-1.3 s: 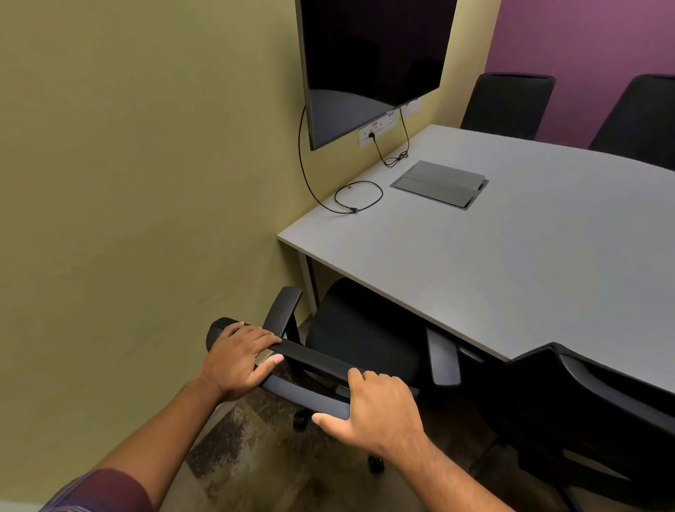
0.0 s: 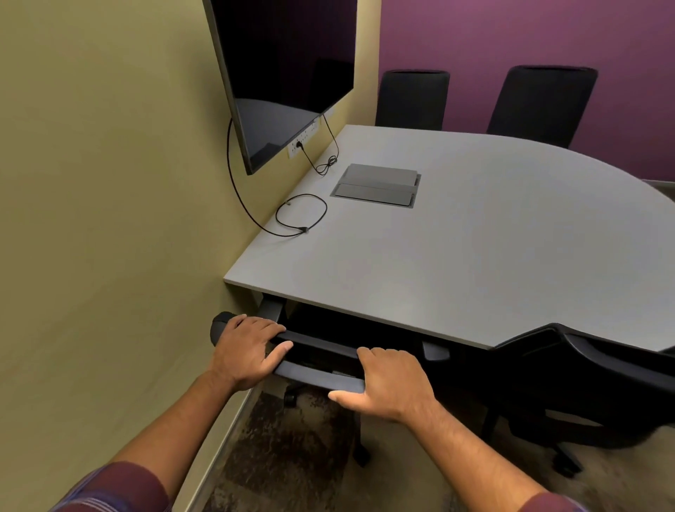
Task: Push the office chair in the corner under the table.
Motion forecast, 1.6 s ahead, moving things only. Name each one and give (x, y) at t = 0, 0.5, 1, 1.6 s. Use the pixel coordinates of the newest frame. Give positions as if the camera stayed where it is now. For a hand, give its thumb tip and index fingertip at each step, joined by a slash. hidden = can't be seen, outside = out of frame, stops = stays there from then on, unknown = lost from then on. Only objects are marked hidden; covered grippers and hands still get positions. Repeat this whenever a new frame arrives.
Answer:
black office chair: (315, 359) (310, 333) (306, 319) (319, 324)
left hand: (287, 341)/(281, 333) (282, 313)/(279, 307) (275, 300)/(281, 292) (288, 307)/(292, 299)
right hand: (329, 392)/(365, 373) (315, 360)/(352, 347) (311, 342)/(349, 337) (331, 349)/(367, 340)

